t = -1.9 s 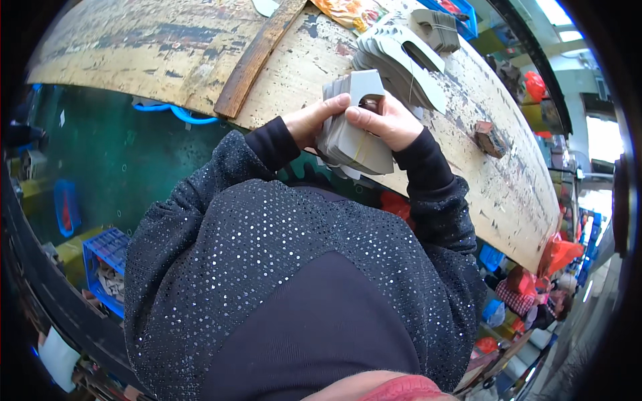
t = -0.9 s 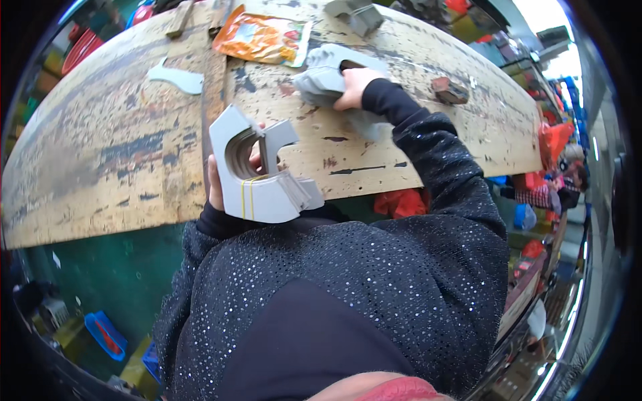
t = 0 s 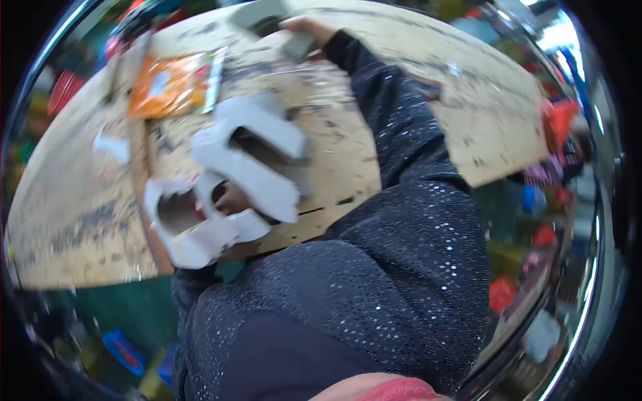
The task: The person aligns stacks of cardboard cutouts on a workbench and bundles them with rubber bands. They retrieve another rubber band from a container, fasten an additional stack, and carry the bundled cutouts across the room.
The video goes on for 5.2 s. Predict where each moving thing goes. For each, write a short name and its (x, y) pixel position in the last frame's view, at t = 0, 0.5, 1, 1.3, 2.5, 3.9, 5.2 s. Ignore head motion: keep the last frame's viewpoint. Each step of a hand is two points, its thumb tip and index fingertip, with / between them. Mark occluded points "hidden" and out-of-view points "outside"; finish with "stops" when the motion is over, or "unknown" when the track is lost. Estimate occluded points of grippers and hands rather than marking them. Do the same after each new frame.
yellow-banded stack of C-shaped cardboard cutouts: (196, 223) (209, 216) (214, 221) (216, 223) (178, 227) (206, 225) (206, 225)
stack of grey-brown arched cardboard cutouts: (271, 24) (243, 59) (266, 45) (298, 48) (290, 32) (282, 52) (348, 137)
left hand: (159, 208)/(200, 167) (177, 187)/(222, 153) (172, 225)/(204, 184) (172, 224)/(197, 183) (138, 206)/(163, 189) (165, 214)/(169, 194) (379, 155)/(365, 153)
right hand: (272, 34)/(275, 36) (266, 48)/(264, 54) (283, 35)/(255, 55) (313, 56)/(286, 66) (296, 41)/(306, 32) (289, 56)/(293, 33) (375, 153)/(378, 115)

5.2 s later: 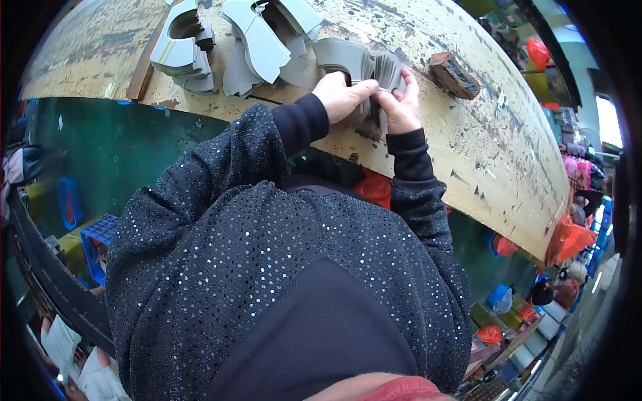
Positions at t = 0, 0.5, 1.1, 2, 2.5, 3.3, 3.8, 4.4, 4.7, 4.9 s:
stack of grey-brown arched cardboard cutouts: (361, 72) (379, 101) (373, 98) (374, 105) (378, 94) (361, 109) (363, 99) (358, 103) (352, 105) (352, 104)
white rubber band: hidden (390, 112) (367, 104) (365, 110) (365, 115) (365, 121) (360, 99) (353, 102) stops
left hand: (378, 84)/(367, 86) (367, 107)/(358, 101) (357, 106)/(342, 68) (355, 137)/(354, 76) (358, 108)/(372, 70) (357, 107)/(369, 76) (356, 97)/(337, 74) (337, 133)/(345, 72) (338, 130)/(337, 66) (338, 132)/(336, 66)
right hand: (377, 92)/(401, 70) (402, 120)/(409, 96) (368, 147)/(386, 134) (377, 134)/(411, 93) (376, 133)/(402, 90) (377, 126)/(402, 92) (371, 114)/(385, 78) (405, 107)/(409, 62) (373, 83)/(374, 60) (366, 69)/(376, 44)

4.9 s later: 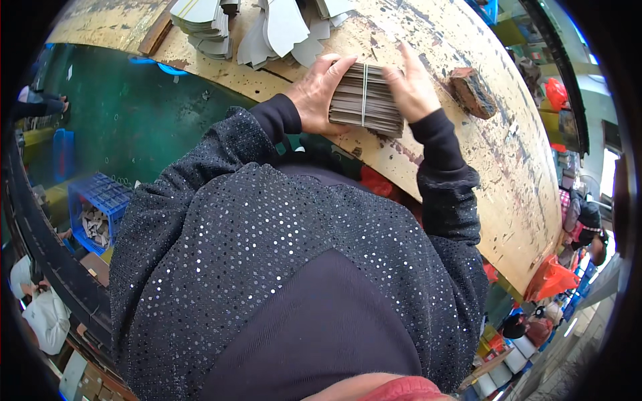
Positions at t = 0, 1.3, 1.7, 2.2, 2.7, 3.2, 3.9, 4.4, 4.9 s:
stack of grey-brown arched cardboard cutouts: (366, 98) (373, 102) (372, 97) (369, 115) (360, 134) (368, 137) (378, 127) (375, 115) (367, 133)
white rubber band: (364, 95) (369, 100) (370, 96) (375, 107) (371, 128) (375, 144) (381, 121) (375, 113) (365, 122)
left hand: (346, 124)/(358, 57) (350, 127)/(360, 62) (351, 121)/(361, 58) (345, 136)/(367, 78) (334, 140)/(366, 101) (333, 127)/(376, 107) (345, 140)/(382, 85) (345, 136)/(368, 75) (333, 153)/(350, 91)
right hand: (387, 66)/(401, 45) (401, 108)/(412, 78) (403, 104)/(426, 79) (376, 123)/(381, 128) (370, 145)/(375, 149) (441, 146)/(441, 128) (426, 119)/(428, 125) (407, 114)/(405, 117) (391, 144)/(387, 144)

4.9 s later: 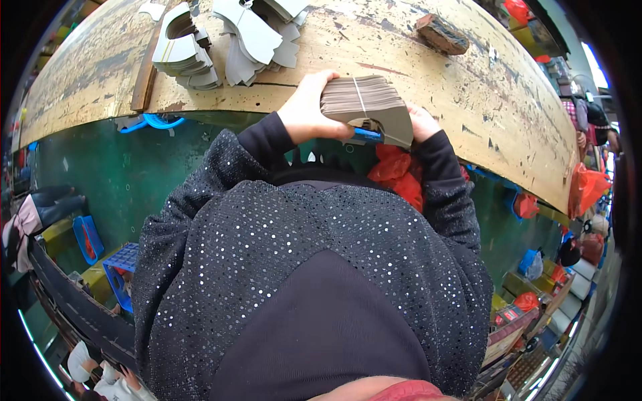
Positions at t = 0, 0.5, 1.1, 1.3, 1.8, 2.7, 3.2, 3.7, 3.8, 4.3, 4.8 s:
stack of grey-brown arched cardboard cutouts: (366, 106) (340, 158) (311, 98) (289, 97) (226, 107) (260, 82) (186, 116) (279, 198) (301, 216) (400, 274) (461, 300)
white rubber band: (360, 97) (336, 150) hidden hidden hidden hidden hidden hidden hidden hidden hidden
left hand: (344, 131)/(336, 75) (312, 187)/(323, 124) (268, 139)/(287, 103) (247, 139)/(279, 121) (186, 154)/(219, 112) (226, 138)/(250, 87) (180, 178)/(174, 129) (253, 220)/(266, 177) (274, 235)/(285, 193) (399, 277)/(399, 246) (454, 308)/(458, 291)
right hand: (391, 110)/(387, 110) (367, 168)/(359, 168) (385, 125)/(374, 125) (380, 107)/(364, 111) (424, 148)/(419, 147) (299, 136)/(304, 73) (232, 132)/(228, 63) (287, 222)/(298, 155) (308, 240)/(317, 175) (406, 291)/(422, 248) (457, 312)/(473, 284)

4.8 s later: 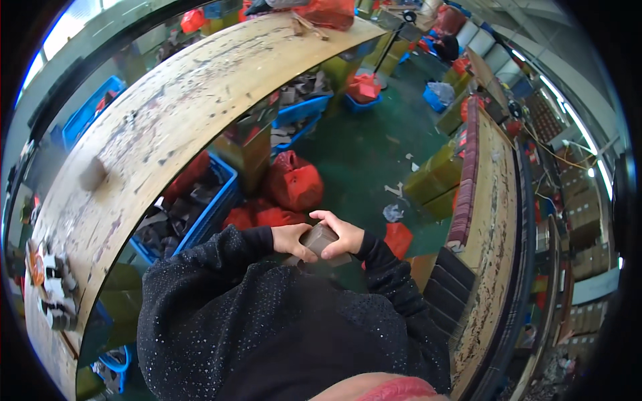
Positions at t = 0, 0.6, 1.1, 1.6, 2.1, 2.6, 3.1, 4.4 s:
stack of grey-brown arched cardboard cutouts: (319, 243) (331, 160) (317, 155) (265, 215) outside outside hidden hidden
left hand: (315, 261)/(317, 238) (335, 169)/(330, 153) (321, 162)/(306, 156) (270, 226)/(259, 208) outside/(161, 391) outside unknown
right hand: (325, 258)/(313, 215) (341, 164)/(316, 142) (319, 146)/(290, 141) (260, 166)/(252, 173) (172, 321)/(170, 322) (119, 359)/(121, 357) outside unknown

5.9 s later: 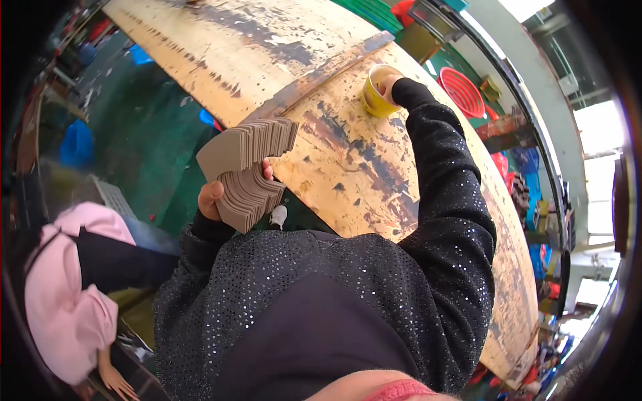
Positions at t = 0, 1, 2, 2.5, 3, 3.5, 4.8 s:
stack of grey-brown arched cardboard cutouts: (246, 168) (283, 136) (424, 260) (439, 365) (470, 379) (476, 389) (493, 399)
white rubber band: hidden hidden hidden hidden hidden (481, 400) (492, 389)
left hand: (219, 183)/(260, 152) (256, 133)/(299, 133) (419, 250)/(433, 260) (450, 367)/(444, 374) (479, 379)/(473, 382) (479, 389)/(475, 388) (497, 395)/(492, 398)
right hand: (382, 100)/(384, 97) (392, 91)/(395, 92) (426, 253)/(420, 252) (441, 364)/(440, 358) (470, 393)/(475, 385) outside/(479, 398) outside

